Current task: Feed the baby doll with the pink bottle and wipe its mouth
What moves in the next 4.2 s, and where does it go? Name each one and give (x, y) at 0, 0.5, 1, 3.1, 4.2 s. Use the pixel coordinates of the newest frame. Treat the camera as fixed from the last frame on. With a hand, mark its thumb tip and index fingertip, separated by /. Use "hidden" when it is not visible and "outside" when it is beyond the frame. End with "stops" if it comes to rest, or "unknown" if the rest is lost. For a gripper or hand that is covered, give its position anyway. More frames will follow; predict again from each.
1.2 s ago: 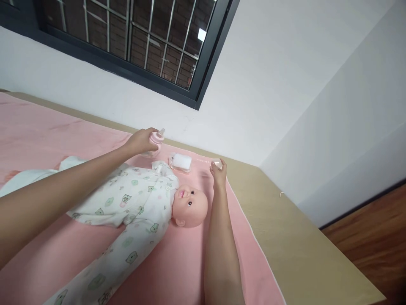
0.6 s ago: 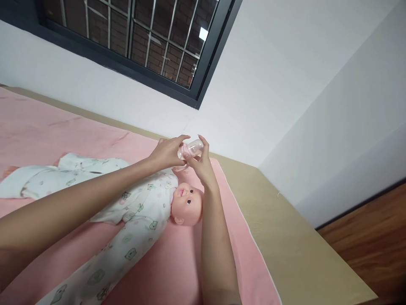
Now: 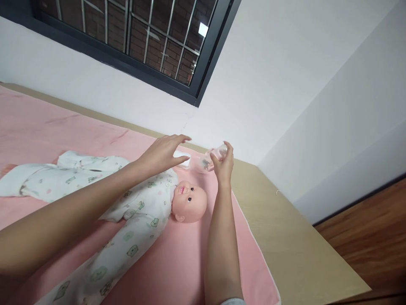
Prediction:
pink baby bottle: (210, 160) (212, 174) (210, 175) (214, 174) (168, 154)
clear bottle cap: (221, 151) (218, 165) (217, 168) (222, 167) (184, 146)
left hand: (189, 156)/(190, 140) (172, 159)/(174, 152) (171, 156)/(173, 153) (137, 159)/(142, 152) (168, 162)/(182, 143)
right hand: (212, 154)/(223, 142) (213, 171)/(219, 159) (210, 171)/(224, 160) (215, 167)/(226, 162) (169, 148)/(183, 139)

